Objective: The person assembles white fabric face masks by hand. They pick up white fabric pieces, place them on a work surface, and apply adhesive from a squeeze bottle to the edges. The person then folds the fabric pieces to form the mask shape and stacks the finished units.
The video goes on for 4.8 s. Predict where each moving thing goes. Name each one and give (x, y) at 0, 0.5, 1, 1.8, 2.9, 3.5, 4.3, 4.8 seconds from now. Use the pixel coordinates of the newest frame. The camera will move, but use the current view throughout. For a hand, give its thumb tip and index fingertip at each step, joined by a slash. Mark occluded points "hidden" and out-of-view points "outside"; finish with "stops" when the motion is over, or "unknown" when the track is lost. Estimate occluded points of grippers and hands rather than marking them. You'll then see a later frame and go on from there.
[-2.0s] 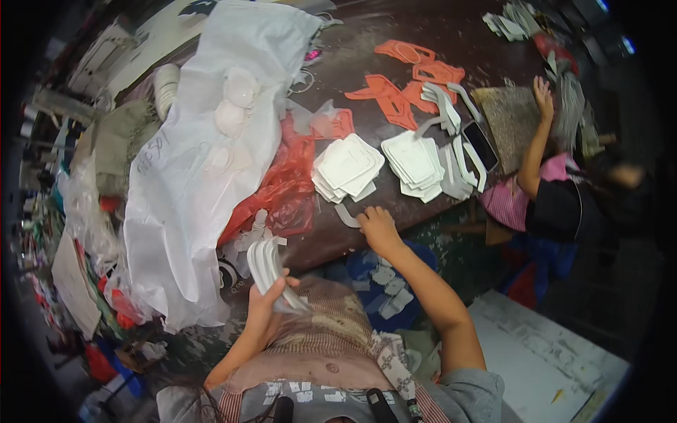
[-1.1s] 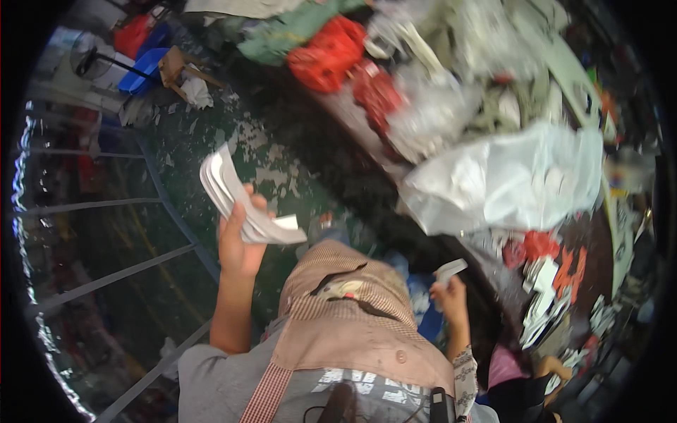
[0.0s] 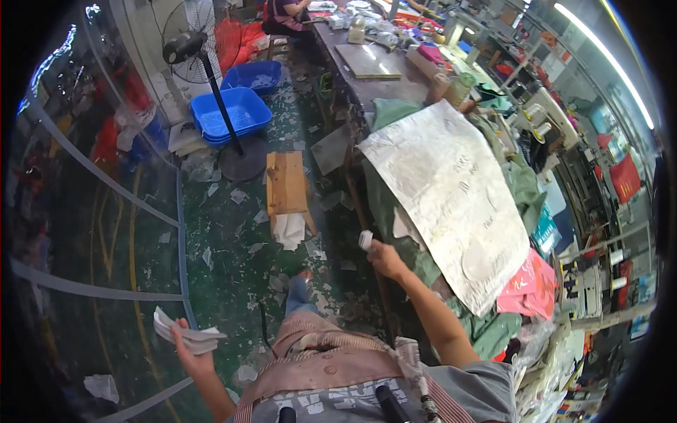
thick stack of curved white strips: (185, 335) (289, 105) (270, 72) (248, 23) (216, 5) (210, 10) outside outside
thin stack of curved white strips: (366, 241) (440, 181) (368, 77) (328, 47) (250, 12) (251, 15) (267, 12) outside
left hand: (171, 330)/(175, 320) (289, 99)/(293, 102) (268, 65)/(269, 69) (245, 21)/(246, 23) (217, 4)/(217, 6) (209, 8)/(209, 11) outside outside
right hand: (372, 255)/(370, 246) (428, 187)/(429, 183) (360, 81)/(364, 84) (324, 49)/(328, 52) (248, 13)/(250, 15) (249, 16)/(250, 18) (264, 12)/(264, 14) outside/(276, 0)

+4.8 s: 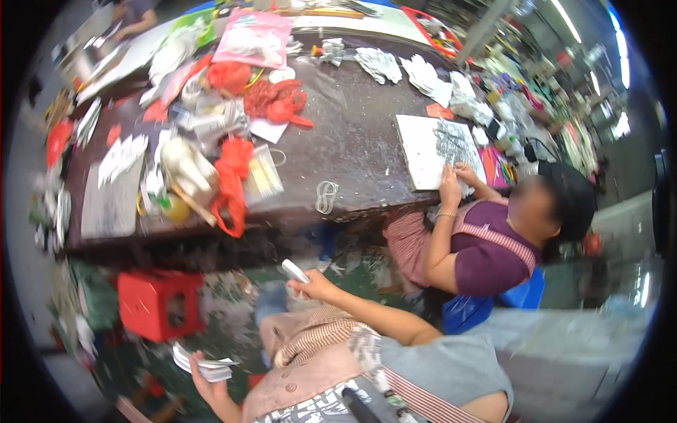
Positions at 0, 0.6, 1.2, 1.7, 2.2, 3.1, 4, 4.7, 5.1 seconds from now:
thick stack of curved white strips: (203, 367) (107, 273) (94, 252) (82, 217) (87, 228) (88, 220) (93, 211) (86, 256) (57, 223)
thin stack of curved white strips: (295, 273) (191, 229) (140, 197) (127, 205) (122, 191) (191, 147) (156, 190) (131, 173) (127, 191)
left hand: (186, 360)/(190, 352) (101, 261)/(107, 259) (88, 244)/(92, 244) (81, 208)/(85, 210) (84, 219)/(88, 219) (85, 212)/(88, 213) (91, 201)/(97, 201) (81, 249)/(84, 248) (59, 216)/(61, 219)
right hand: (288, 282)/(290, 286) (184, 243)/(187, 244) (133, 208)/(137, 212) (118, 214)/(124, 217) (117, 204)/(122, 205) (202, 117)/(195, 121) (174, 165)/(166, 162) (139, 143)/(134, 146) (132, 173)/(132, 176)

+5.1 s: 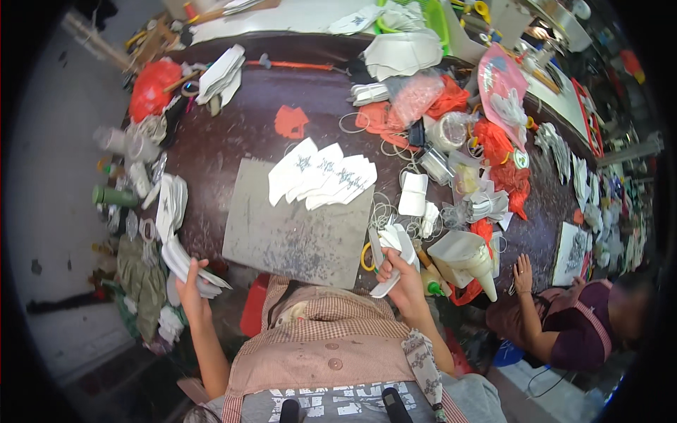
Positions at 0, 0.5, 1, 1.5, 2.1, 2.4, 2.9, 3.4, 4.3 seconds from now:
thick stack of curved white strips: (188, 270) (249, 193) (250, 194) (243, 196) (254, 140) (256, 141) (243, 140) (172, 163) (177, 167)
thin stack of curved white strips: (383, 273) (380, 151) (354, 144) (365, 139) (476, 214) (483, 217) (324, 290) hidden hidden
left hand: (193, 260)/(194, 260) (255, 207)/(247, 206) (253, 207)/(246, 206) (249, 207)/(243, 205) (255, 152)/(252, 136) (253, 155)/(250, 135) (240, 156)/(240, 139) (166, 177)/(168, 162) (261, 232)/(275, 231)
right hand: (392, 249)/(384, 248) (387, 162)/(387, 148) (368, 150)/(371, 142) (379, 147)/(380, 134) (465, 204)/(473, 202) (475, 213)/(485, 210) (319, 295)/(322, 292) (320, 282)/(322, 279) (321, 291)/(323, 286)

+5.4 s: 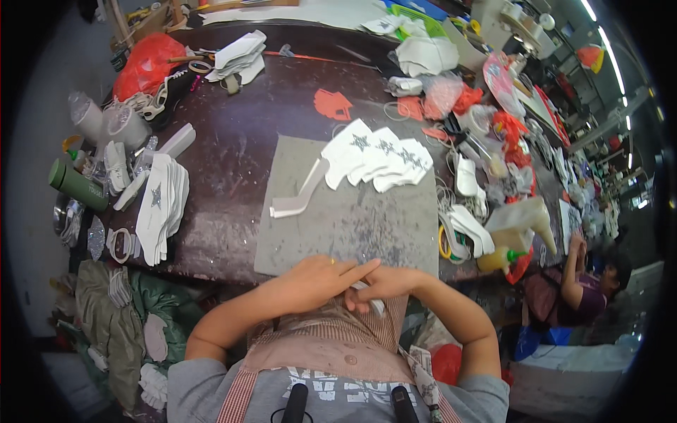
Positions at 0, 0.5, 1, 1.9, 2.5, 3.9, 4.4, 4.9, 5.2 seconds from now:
thin stack of curved white strips: (370, 296) (343, 254) (338, 233) (350, 225) (378, 223) (431, 253) (370, 224) (373, 234) (371, 226)
few L-shaped grey-white strips: (305, 196) (305, 196) (312, 174) (183, 134) stops
left hand: (343, 296)/(374, 261) (330, 251)/(338, 227) (299, 192)/(301, 172) (195, 114)/(196, 93) (361, 241)/(375, 240) (373, 244)/(366, 226) (380, 242)/(381, 245) (381, 246)/(383, 252) (378, 240)/(381, 251)
right hand: (354, 299)/(346, 301) (358, 251)/(351, 247) (361, 234)/(358, 227) (370, 227)/(366, 222) (370, 246)/(378, 237) (434, 252)/(435, 239) (395, 258)/(401, 245) (384, 246)/(388, 240) (391, 245)/(395, 242)

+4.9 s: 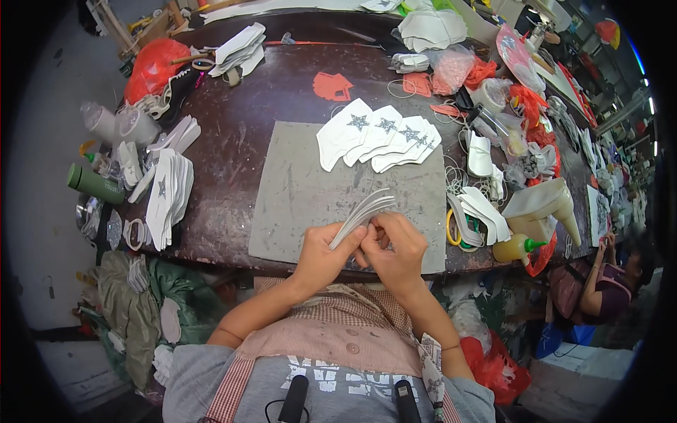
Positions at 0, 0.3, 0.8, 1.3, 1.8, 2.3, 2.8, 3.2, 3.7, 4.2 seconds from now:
thin stack of curved white strips: (359, 217) (355, 208) (358, 211) (335, 190) (373, 215) (333, 204) (329, 207) (336, 203) (382, 219) (402, 230)
single curved grey-white strip: hidden (370, 231) (372, 219) (354, 226) (389, 232) (485, 209) hidden hidden hidden hidden
left hand: (365, 229)/(371, 236) (363, 223)/(369, 235) (366, 226)/(369, 241) (343, 205)/(351, 213) (380, 231)/(382, 237) (343, 223)/(343, 214) (337, 226)/(341, 216) (336, 218)/(346, 209) (374, 239)/(368, 201) (349, 237)/(356, 221)
right hand: (371, 230)/(375, 223) (378, 228)/(381, 225) (375, 231)/(378, 227) (432, 318)/(432, 316) (394, 270)/(398, 250) (487, 210)/(486, 201) (454, 225)/(460, 222) (482, 211)/(482, 207) (382, 225)/(371, 221) (398, 228)/(407, 209)

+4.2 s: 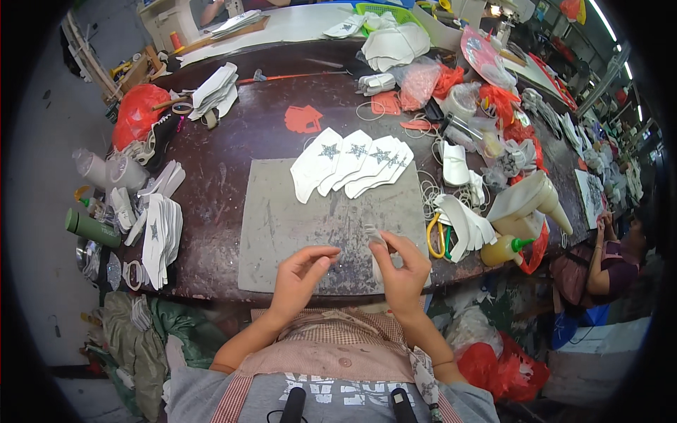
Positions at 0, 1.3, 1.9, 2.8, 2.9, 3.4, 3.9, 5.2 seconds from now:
thin stack of curved white strips: (377, 252) (313, 239) (358, 241) (401, 216) (398, 212) (411, 225) stops
white fabric panel with glitter star: (316, 163) (316, 163) (316, 163) (314, 267) (316, 257) (304, 251) (307, 254) (310, 255)
left hand: (328, 263)/(334, 247) (311, 231)/(319, 221) (358, 248)/(369, 237) (301, 247)/(312, 241) (311, 245)/(323, 229) (286, 290)/(284, 262) (287, 293)/(279, 264) (316, 317)/(313, 281)
right hand: (374, 250)/(380, 230) (435, 278)/(431, 275) (367, 262)/(373, 247) (413, 226)/(415, 224) (416, 227)/(417, 227) (315, 277)/(320, 275) (317, 274)/(324, 279) (350, 282)/(351, 276)

